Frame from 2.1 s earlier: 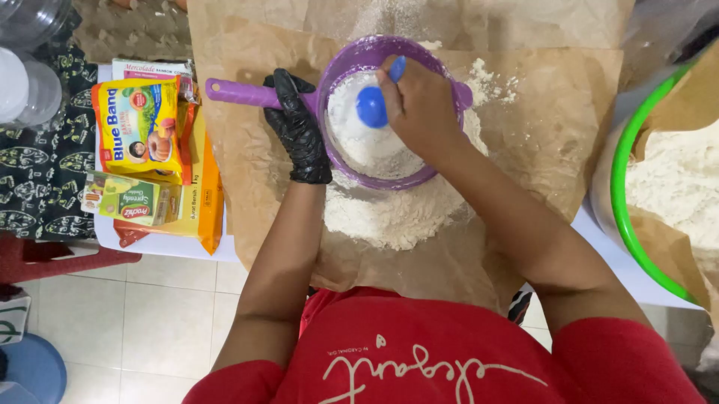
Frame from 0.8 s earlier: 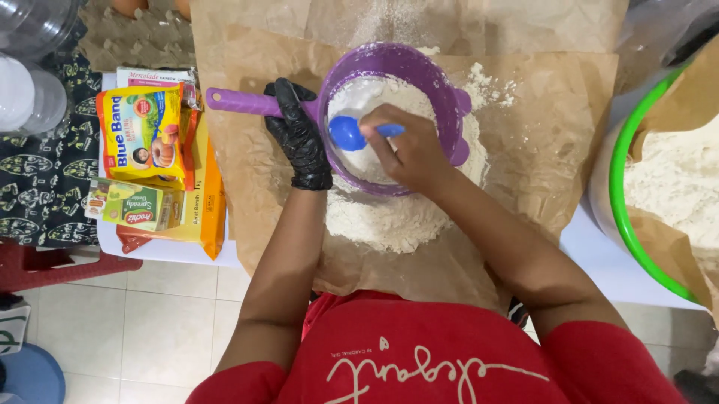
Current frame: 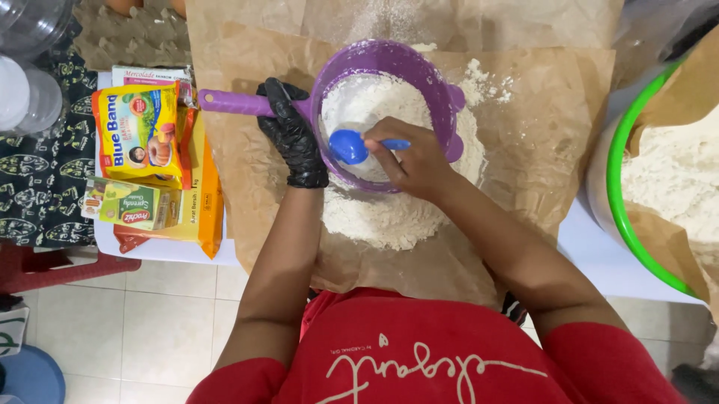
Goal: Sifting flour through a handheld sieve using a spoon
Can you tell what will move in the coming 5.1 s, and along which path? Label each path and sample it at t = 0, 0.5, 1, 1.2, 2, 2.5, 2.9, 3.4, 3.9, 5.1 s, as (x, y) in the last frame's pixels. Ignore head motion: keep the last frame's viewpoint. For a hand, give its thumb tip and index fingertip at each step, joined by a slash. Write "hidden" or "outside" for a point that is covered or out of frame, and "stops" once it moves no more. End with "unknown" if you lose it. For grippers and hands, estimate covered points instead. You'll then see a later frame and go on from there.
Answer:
purple handheld sieve: (379, 116) (378, 115) (378, 116) (376, 112) (330, 73) (327, 72) (330, 71) (328, 74) (340, 76) (349, 86)
blue plastic spoon: (365, 146) (384, 117) (385, 147) (391, 125) (466, 87) (396, 158) (437, 138) (468, 117) (500, 98) (535, 82)
left hand: (278, 86)/(275, 76) (276, 83)/(281, 81) (276, 85)/(295, 89) (269, 84)/(289, 101) (216, 84)/(232, 93) (232, 113)/(243, 118) (223, 131)/(234, 134) (222, 136)/(231, 139) (221, 135)/(231, 138) (227, 72)/(242, 90)
right hand: (363, 141)/(363, 144) (388, 113)/(383, 119) (384, 134)/(387, 145) (394, 118)/(389, 122) (487, 72)/(461, 77) (401, 163)/(387, 163) (417, 139)/(407, 141) (472, 118)/(462, 130) (516, 74)/(506, 90) (545, 44)/(523, 80)

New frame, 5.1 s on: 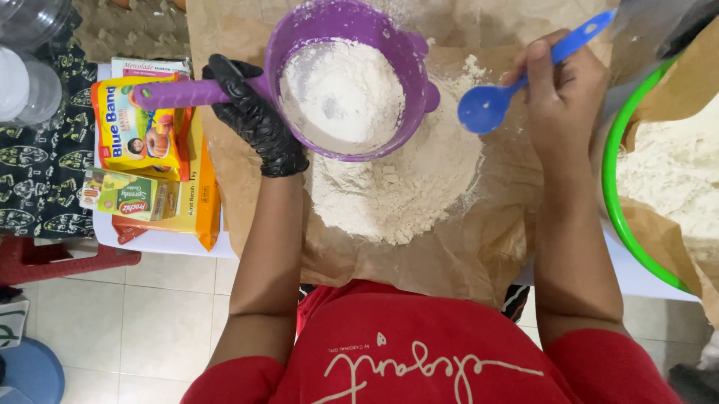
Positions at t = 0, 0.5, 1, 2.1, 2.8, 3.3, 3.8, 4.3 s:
purple handheld sieve: (343, 80) (370, 99) (371, 105) (382, 110) (384, 110) (387, 111) stops
blue plastic spoon: (528, 76) (420, 71) (408, 86) (405, 71) (423, 70) (411, 64) (375, 101) (377, 126)
left hand: (221, 64)/(236, 82) (264, 73)/(281, 89) (273, 75)/(283, 100) (299, 77)/(301, 108) (296, 81)/(295, 106) (302, 79)/(306, 109) (302, 82)/(302, 105) (299, 89)/(299, 86)
right hand: (538, 38)/(516, 75) (433, 61)/(416, 68) (422, 66)/(409, 81) (418, 57)/(399, 68) (437, 51)/(423, 63) (423, 51)/(416, 56) (382, 93)/(380, 101) (378, 111)/(375, 123)

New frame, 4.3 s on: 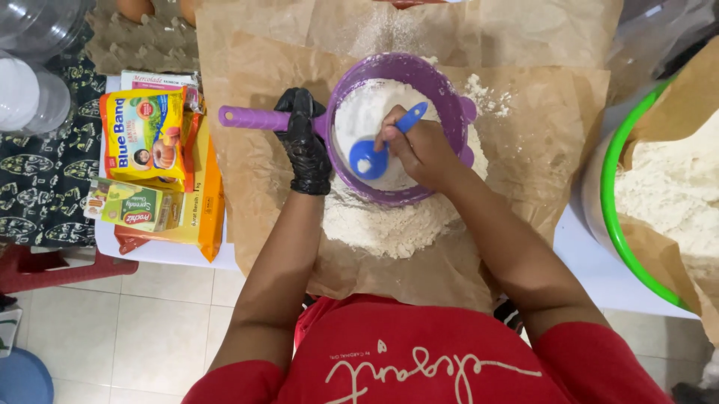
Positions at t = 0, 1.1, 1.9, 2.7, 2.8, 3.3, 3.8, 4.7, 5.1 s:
purple handheld sieve: (394, 128) (382, 127) (381, 125) (386, 123) (386, 123) (387, 125) (380, 123) stops
blue plastic spoon: (384, 141) (414, 98) (395, 136) (378, 127) (391, 113) (374, 137) (411, 114) (421, 135) (425, 90)
left hand: (307, 104)/(307, 101) (288, 86)/(303, 106) (285, 91)/(306, 112) (288, 97)/(299, 106) (296, 97)/(308, 98) (297, 95)/(309, 100) (288, 92)/(302, 106) stops
right hand: (385, 127)/(382, 139) (411, 106)/(406, 105) (396, 125)/(390, 136) (380, 125)/(377, 123) (394, 111)/(385, 113) (370, 131)/(368, 137) (409, 103)/(403, 111) (408, 128)/(406, 143) (435, 79)/(424, 91)

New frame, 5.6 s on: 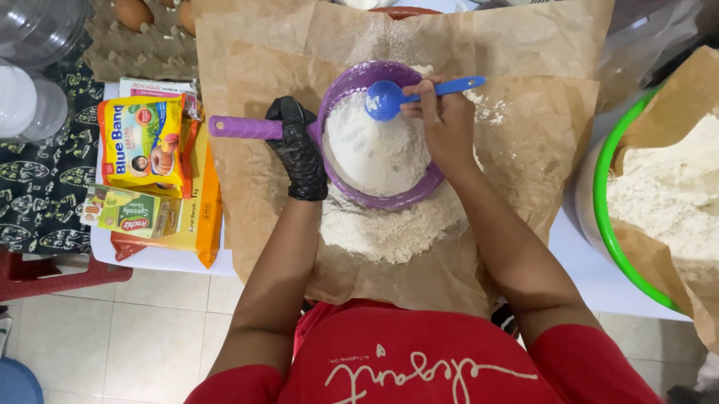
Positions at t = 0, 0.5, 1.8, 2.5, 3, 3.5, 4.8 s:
blue plastic spoon: (417, 95) (418, 94) (407, 114) (383, 137) (411, 109) (407, 112) (383, 127)
left hand: (288, 97)/(297, 109) (291, 99)/(302, 127) (293, 100)/(290, 100) (293, 100)/(292, 98) (292, 98)/(294, 104) (284, 98)/(306, 116) (281, 100)/(300, 123)
right hand: (429, 81)/(418, 91) (421, 82)/(413, 92) (410, 95)/(404, 113) (376, 126)/(374, 141) (410, 108)/(404, 108) (409, 119)/(398, 122) (382, 125)/(370, 128)

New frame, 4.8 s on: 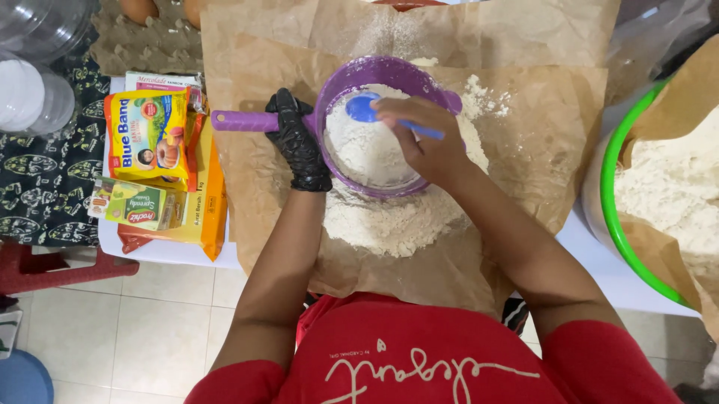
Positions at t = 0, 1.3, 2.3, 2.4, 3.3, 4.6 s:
blue plastic spoon: (389, 117) (360, 118) (349, 142) (354, 131) (357, 103) (366, 174)
right hand: (387, 115)/(376, 118) (355, 111)/(354, 115) (352, 139)/(349, 142) (362, 130)/(354, 133) (360, 98)/(359, 96) (370, 177)/(366, 178)

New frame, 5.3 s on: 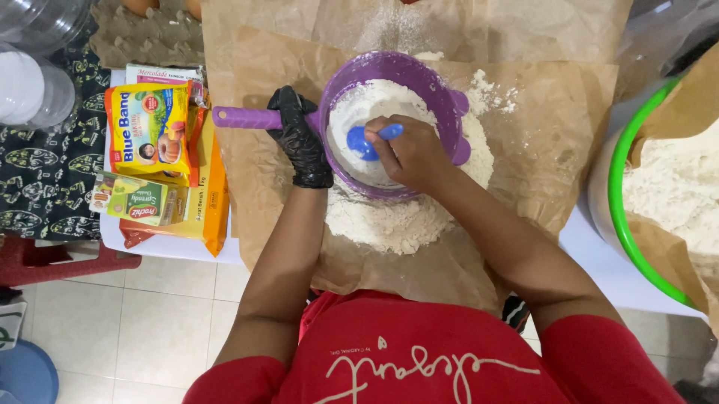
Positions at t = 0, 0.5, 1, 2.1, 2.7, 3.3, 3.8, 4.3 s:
blue plastic spoon: (372, 137) (376, 138) (394, 136) (400, 125) (404, 113) (382, 146) (402, 123) (395, 140)
left hand: (288, 89)/(301, 104) (290, 90)/(292, 94) (291, 89)/(284, 88) (294, 84)/(297, 90) (296, 84)/(300, 98) stops
right hand: (370, 131)/(366, 133) (374, 136)/(364, 138) (387, 127)/(380, 134) (400, 114)/(388, 119) (408, 110)/(392, 111) (373, 146)/(368, 151) (397, 123)/(386, 120) (384, 138)/(373, 140)

